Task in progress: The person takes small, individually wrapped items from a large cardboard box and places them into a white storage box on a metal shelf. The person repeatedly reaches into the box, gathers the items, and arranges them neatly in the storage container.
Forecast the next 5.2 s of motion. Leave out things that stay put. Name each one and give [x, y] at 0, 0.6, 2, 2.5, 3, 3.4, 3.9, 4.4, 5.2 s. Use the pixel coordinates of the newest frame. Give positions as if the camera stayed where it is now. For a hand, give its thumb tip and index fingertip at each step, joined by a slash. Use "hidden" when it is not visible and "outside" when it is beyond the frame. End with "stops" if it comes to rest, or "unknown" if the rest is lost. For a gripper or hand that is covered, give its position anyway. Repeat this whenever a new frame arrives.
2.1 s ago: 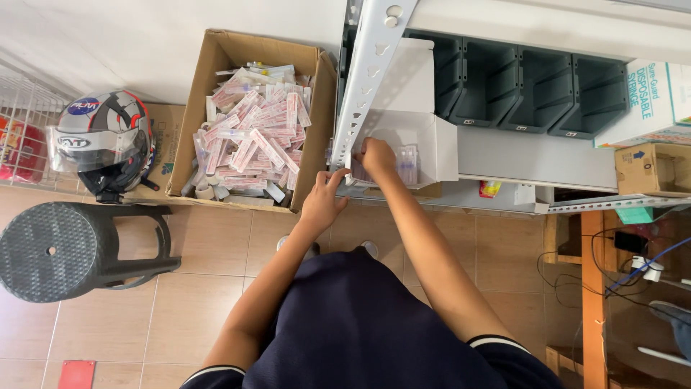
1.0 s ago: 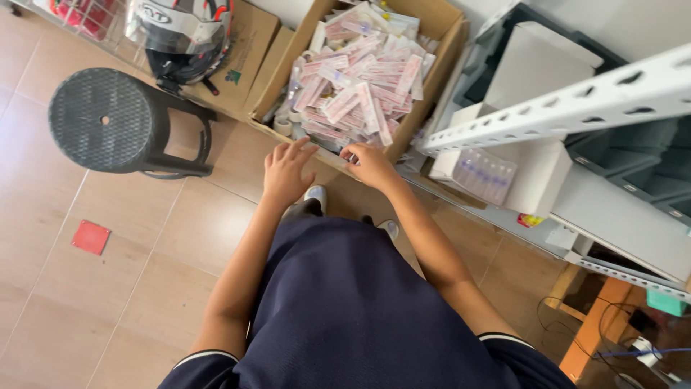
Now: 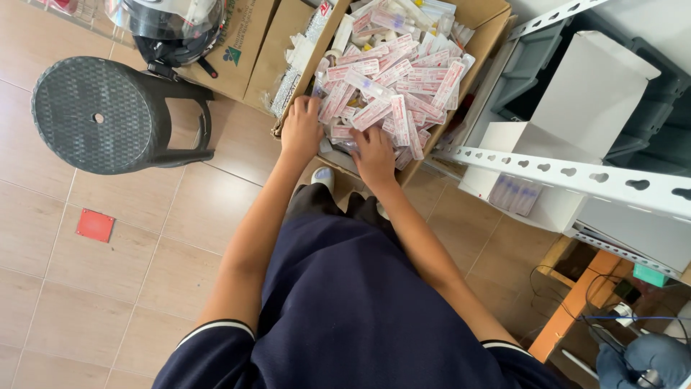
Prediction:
bunch of wrapped needle packets: hidden [314, 97] [257, 122] [275, 139] [281, 144] [285, 150] [362, 174] [475, 214] [488, 238]
few wrapped needle packets: hidden hidden [326, 143] [339, 142] [345, 139] [346, 139] [403, 175] [523, 239] [505, 194]
left hand: [319, 126]/[317, 103] [320, 122]/[317, 99] [276, 121]/[257, 110] [297, 140]/[285, 132] [301, 146]/[293, 143] [308, 149]/[300, 148] [385, 185]/[378, 179] [488, 228]/[481, 219] [504, 240]/[500, 239]
right hand: [351, 154]/[352, 134] [360, 154]/[365, 134] [334, 156]/[334, 135] [347, 151]/[345, 139] [346, 149]/[356, 142] [350, 148]/[358, 141] [401, 186]/[401, 176] [533, 242]/[525, 230] [509, 191]/[506, 190]

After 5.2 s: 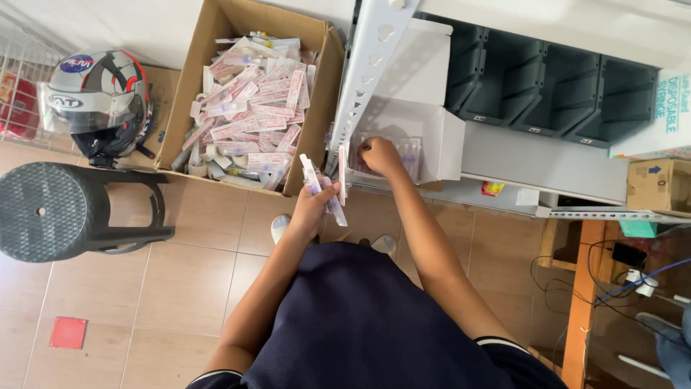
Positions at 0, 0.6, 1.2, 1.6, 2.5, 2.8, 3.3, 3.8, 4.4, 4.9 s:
bunch of wrapped needle packets: [322, 187] [339, 183] [332, 188] [330, 191] [332, 180] [322, 165] [328, 163] [331, 166] [324, 181] [321, 180]
wrapped purple needle packet: hidden hidden hidden hidden hidden [349, 182] [361, 180] [357, 189] [378, 124] [372, 128]
left hand: [336, 185]/[336, 186] [353, 180]/[353, 180] [346, 188]/[345, 188] [344, 191]/[343, 188] [343, 182]/[347, 174] [342, 168]/[342, 162] [349, 172]/[345, 161] [345, 172]/[350, 177] [339, 184]/[350, 182] [335, 186]/[346, 184]
right hand: [358, 150]/[361, 152] [364, 176]/[364, 169] [376, 119]/[375, 120] [377, 120]/[380, 119] [370, 130]/[375, 120] [350, 186]/[353, 173] [367, 180]/[362, 170] [366, 193]/[356, 171] [385, 128]/[385, 121] [379, 131]/[374, 126]

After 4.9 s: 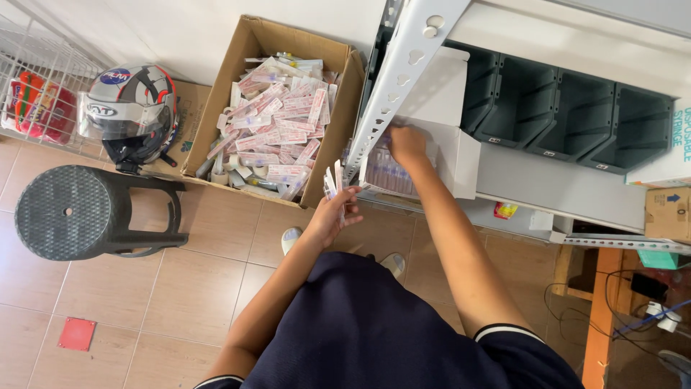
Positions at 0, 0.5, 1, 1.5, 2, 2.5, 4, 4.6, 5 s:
bunch of wrapped needle packets: [335, 186] [362, 182] [386, 180] [377, 209] [378, 209] [383, 185] hidden hidden hidden
left hand: [349, 192]/[359, 191] [378, 201]/[379, 191] [400, 200]/[395, 188] [379, 198]/[389, 203] [381, 210]/[387, 201] [385, 189]/[388, 177] [378, 198]/[383, 192] stops
right hand: [392, 143]/[387, 137] [388, 154]/[387, 154] [401, 184]/[395, 173] [423, 143]/[421, 135] [422, 141]/[420, 139] [392, 188]/[390, 182] [417, 150]/[412, 146] [416, 150]/[412, 143] [424, 155]/[419, 150]

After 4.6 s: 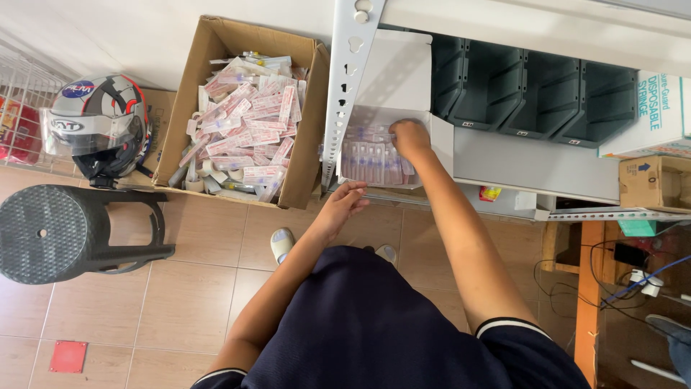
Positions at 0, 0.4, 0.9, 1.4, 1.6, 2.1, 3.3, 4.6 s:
left hand: [358, 191]/[365, 185] [359, 190]/[366, 186] [360, 189]/[368, 186] [359, 191]/[366, 189] [356, 191]/[363, 189] [357, 191]/[363, 190] [351, 190]/[357, 189] [230, 191]/[235, 190]
right hand: [397, 141]/[392, 134] [405, 145]/[400, 140] [409, 154]/[403, 150] [389, 144]/[389, 138] [394, 141]/[392, 139] [391, 136]/[387, 134] [391, 136]/[387, 139] [259, 171]/[256, 157]

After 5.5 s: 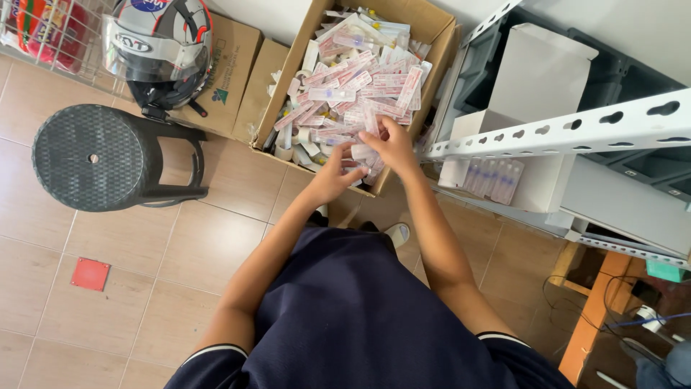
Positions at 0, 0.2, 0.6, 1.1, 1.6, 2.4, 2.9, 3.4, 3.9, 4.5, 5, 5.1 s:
fan of wrapped needle packets: [365, 151] [358, 149] [341, 153] [331, 155] [343, 171] [326, 158] [318, 153] [316, 148] [314, 149] [311, 153] [344, 154] [363, 156]
small bundle of purple needle packets: hidden hidden hidden hidden hidden hidden hidden [366, 161] [362, 158] [364, 150] [390, 157] [410, 166]
left hand: [364, 170]/[353, 145] [356, 157]/[355, 144] [331, 148]/[334, 144] [335, 156]/[330, 141] [351, 175]/[347, 161] [328, 163]/[323, 150] [325, 161]/[320, 152] [324, 167]/[321, 151] [320, 165]/[319, 150] [320, 168]/[317, 153] [360, 170]/[349, 149] [376, 176]/[365, 152]
right hand: [358, 141]/[367, 133] [362, 134]/[365, 129] [363, 141]/[359, 138] [370, 147]/[358, 133] [350, 158]/[336, 148] [343, 162]/[359, 146] [359, 146]/[355, 138] [378, 167]/[372, 155] [363, 171]/[362, 151] [379, 165]/[371, 149] [379, 163]/[384, 144] [394, 174]/[398, 157]

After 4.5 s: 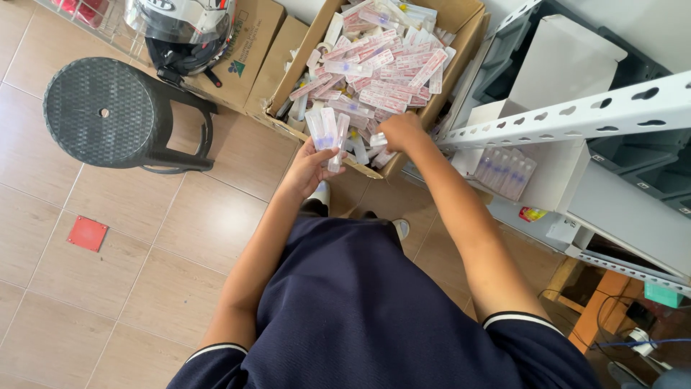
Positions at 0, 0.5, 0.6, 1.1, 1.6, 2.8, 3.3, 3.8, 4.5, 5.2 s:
fan of wrapped needle packets: [327, 133] [362, 136] [381, 139] [458, 181] [512, 200] [479, 185] [480, 187] [471, 188] [480, 191] [487, 197]
small bundle of purple needle packets: [379, 139] [413, 144] [435, 155] [518, 214] [563, 235] [525, 151] [551, 147] [546, 153] [549, 157] [586, 171]
left hand: [335, 149]/[333, 135] [376, 154]/[367, 132] [392, 161]/[384, 136] [471, 200]/[460, 177] [525, 222]/[516, 190] [491, 202]/[484, 182] [491, 203]/[483, 183] [484, 205]/[474, 188] [495, 207]/[486, 186] [498, 210]/[490, 194]
right hand: [392, 156]/[386, 139] [397, 146]/[403, 128] [412, 158]/[418, 142] [493, 212]/[495, 199] [530, 233]/[528, 224] [534, 156]/[528, 152] [541, 156]/[547, 144] [548, 155]/[548, 149] [545, 160]/[546, 155] [525, 209]/[529, 192]

